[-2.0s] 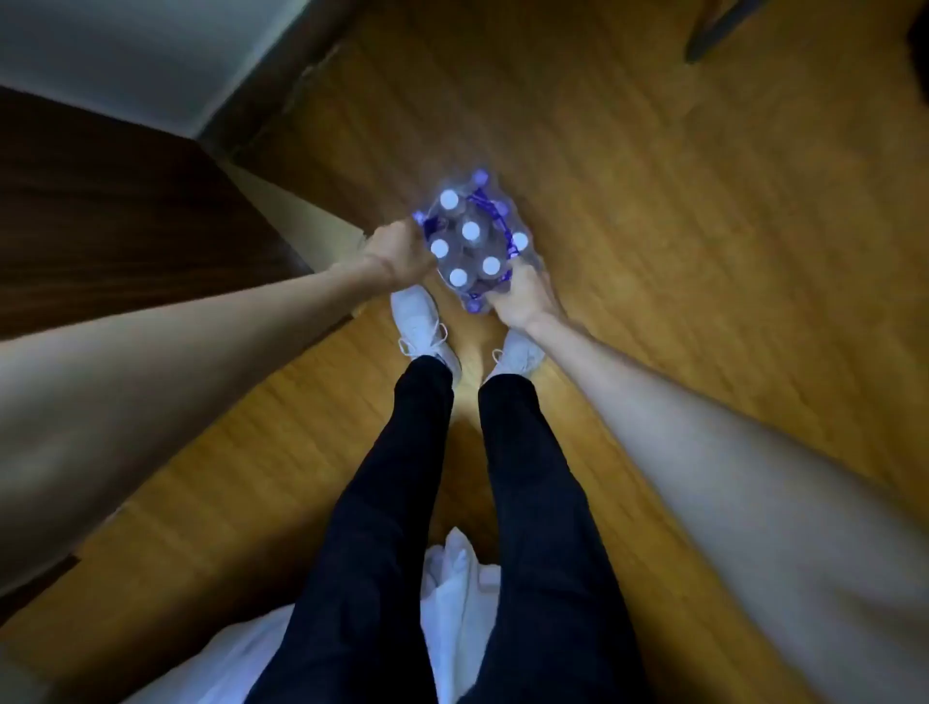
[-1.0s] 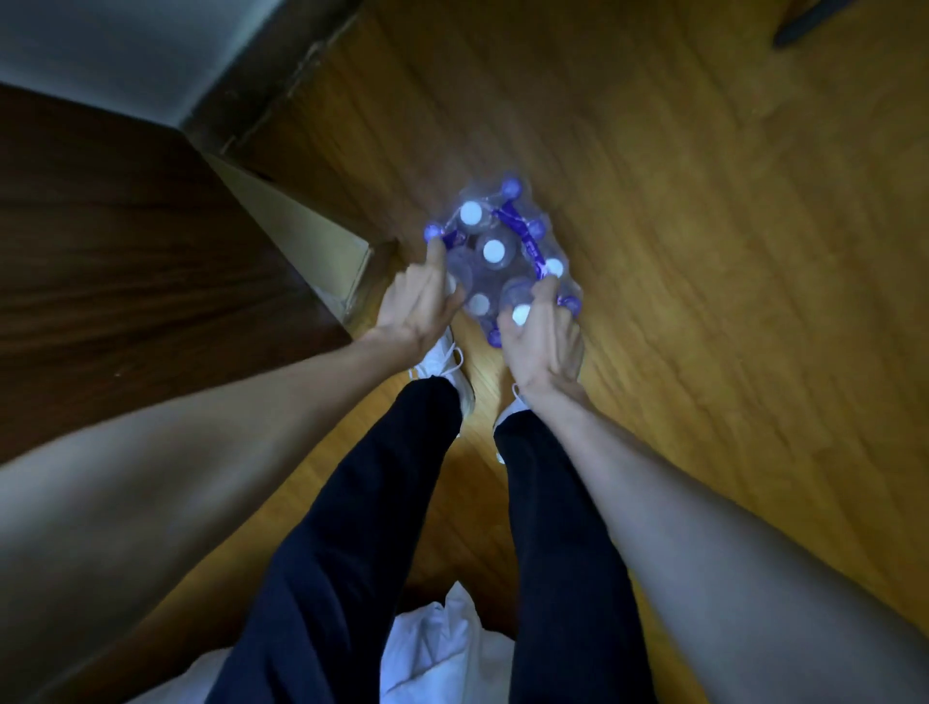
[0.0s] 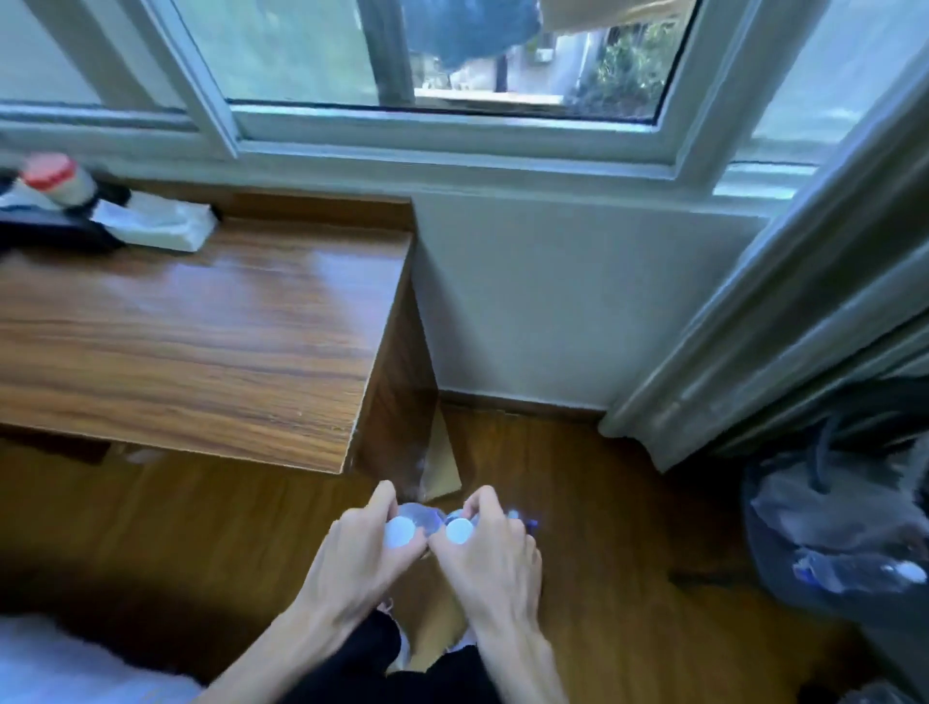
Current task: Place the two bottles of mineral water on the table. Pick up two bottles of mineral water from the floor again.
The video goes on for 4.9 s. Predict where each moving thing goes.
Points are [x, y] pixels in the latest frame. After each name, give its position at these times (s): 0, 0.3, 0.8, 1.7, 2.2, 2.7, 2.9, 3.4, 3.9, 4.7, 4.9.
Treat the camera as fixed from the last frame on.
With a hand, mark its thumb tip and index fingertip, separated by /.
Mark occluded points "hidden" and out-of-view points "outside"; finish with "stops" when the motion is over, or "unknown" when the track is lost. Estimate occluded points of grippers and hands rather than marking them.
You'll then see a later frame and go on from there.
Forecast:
water bottle with white cap and blue label: [412, 524] [224, 561] outside outside outside outside outside outside outside hidden hidden
water bottle with white cap and blue label: [459, 525] [300, 544] outside outside outside [3, 224] [7, 221] [16, 220] [28, 219] stops
left hand: [429, 534]/[391, 531] [244, 527]/[199, 545] outside outside outside outside outside outside outside [162, 382]/[216, 347] [233, 425]/[284, 398]
right hand: [436, 522]/[461, 510] [231, 527]/[271, 507] outside outside outside outside outside outside outside [169, 413]/[240, 403] [244, 462]/[305, 462]

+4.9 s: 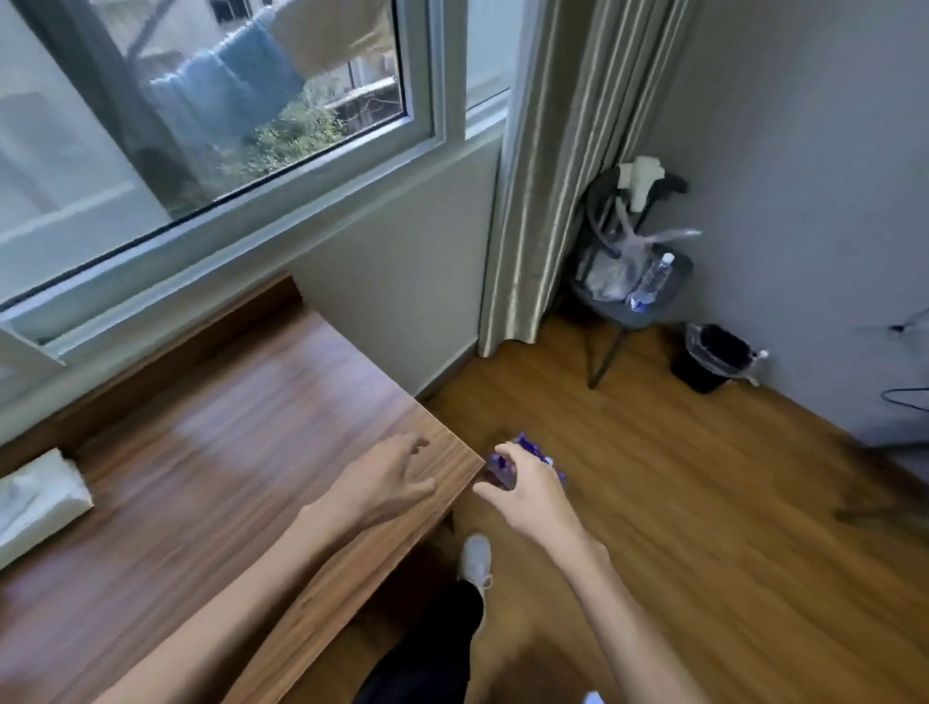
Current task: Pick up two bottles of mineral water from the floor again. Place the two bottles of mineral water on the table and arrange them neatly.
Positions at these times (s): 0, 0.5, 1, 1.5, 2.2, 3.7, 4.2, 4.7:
water bottle with white cap and blue label: hidden [522, 480] [522, 480] hidden hidden [551, 358] [361, 480] outside
water bottle with white cap and blue label: hidden [519, 461] [519, 461] [519, 461] [527, 461] [574, 335] [397, 442] [86, 638]
left hand: [437, 479]/[428, 439] [517, 421]/[504, 412] [523, 429]/[512, 431] [533, 469]/[522, 468] [525, 472]/[512, 466] [544, 343]/[526, 357] [327, 440]/[297, 471] outside
right hand: [474, 486]/[493, 448] [553, 444]/[563, 433] [545, 456]/[548, 453] [525, 458]/[525, 450] [527, 460]/[529, 453] [548, 339]/[569, 319] [350, 429]/[384, 390] outside/[60, 574]

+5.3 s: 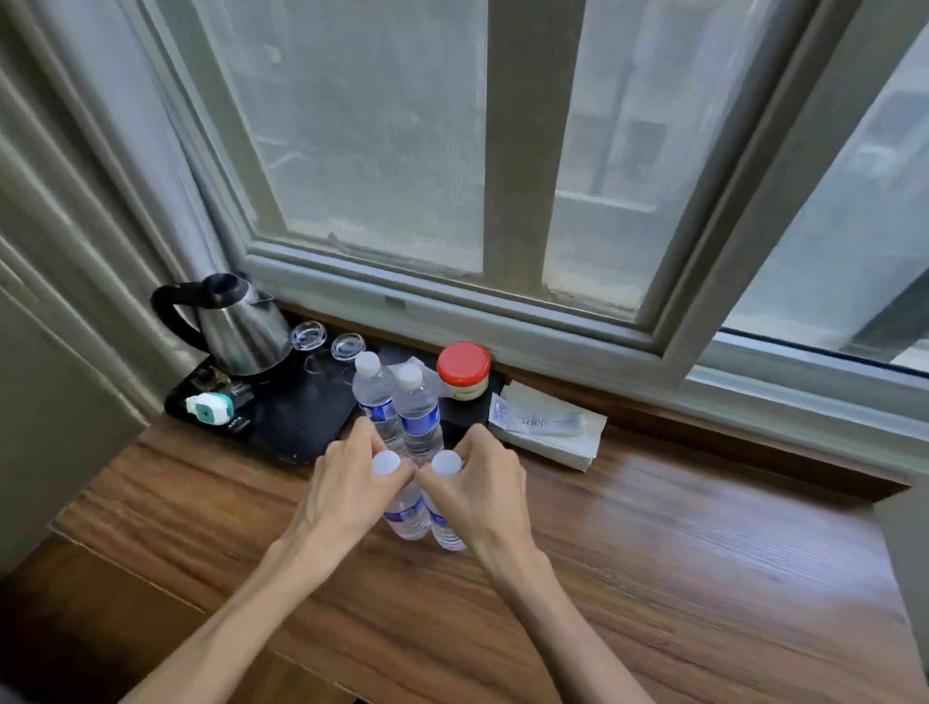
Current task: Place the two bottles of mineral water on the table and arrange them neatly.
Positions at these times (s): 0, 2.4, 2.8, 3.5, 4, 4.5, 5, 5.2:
water bottle with white cap and blue label: [401, 499] [301, 441] [250, 366] [274, 337] stops
water bottle with white cap and blue label: [446, 504] hidden [296, 375] [303, 347] stops
left hand: [413, 458]/[378, 461] [333, 479]/[314, 449] [277, 401]/[262, 377] [296, 369]/[277, 355] [293, 419]/[278, 382] [393, 443]/[385, 424] [389, 432]/[377, 405] [383, 429]/[373, 405]

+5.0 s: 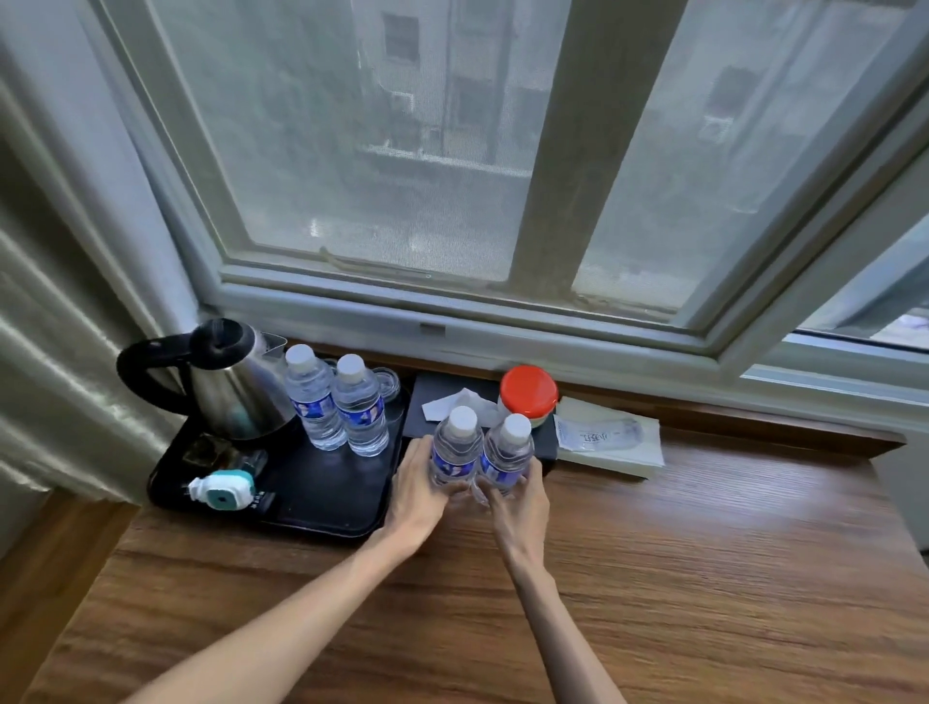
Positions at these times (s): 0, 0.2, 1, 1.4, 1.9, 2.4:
water bottle with white cap and blue label: [454, 453] [450, 455] [298, 449] [303, 438] [299, 439] [289, 442]
water bottle with white cap and blue label: [504, 459] [500, 465] [343, 460] [348, 447] [350, 446] [336, 450]
left hand: [475, 484]/[447, 452] [472, 483]/[447, 455] [322, 478]/[294, 451] [325, 468]/[295, 446] [322, 468]/[296, 446] [307, 459]/[269, 401]
right hand: [474, 481]/[507, 455] [471, 485]/[503, 462] [317, 473]/[352, 454] [322, 460]/[357, 440] [322, 464]/[359, 435] [302, 460]/[387, 412]

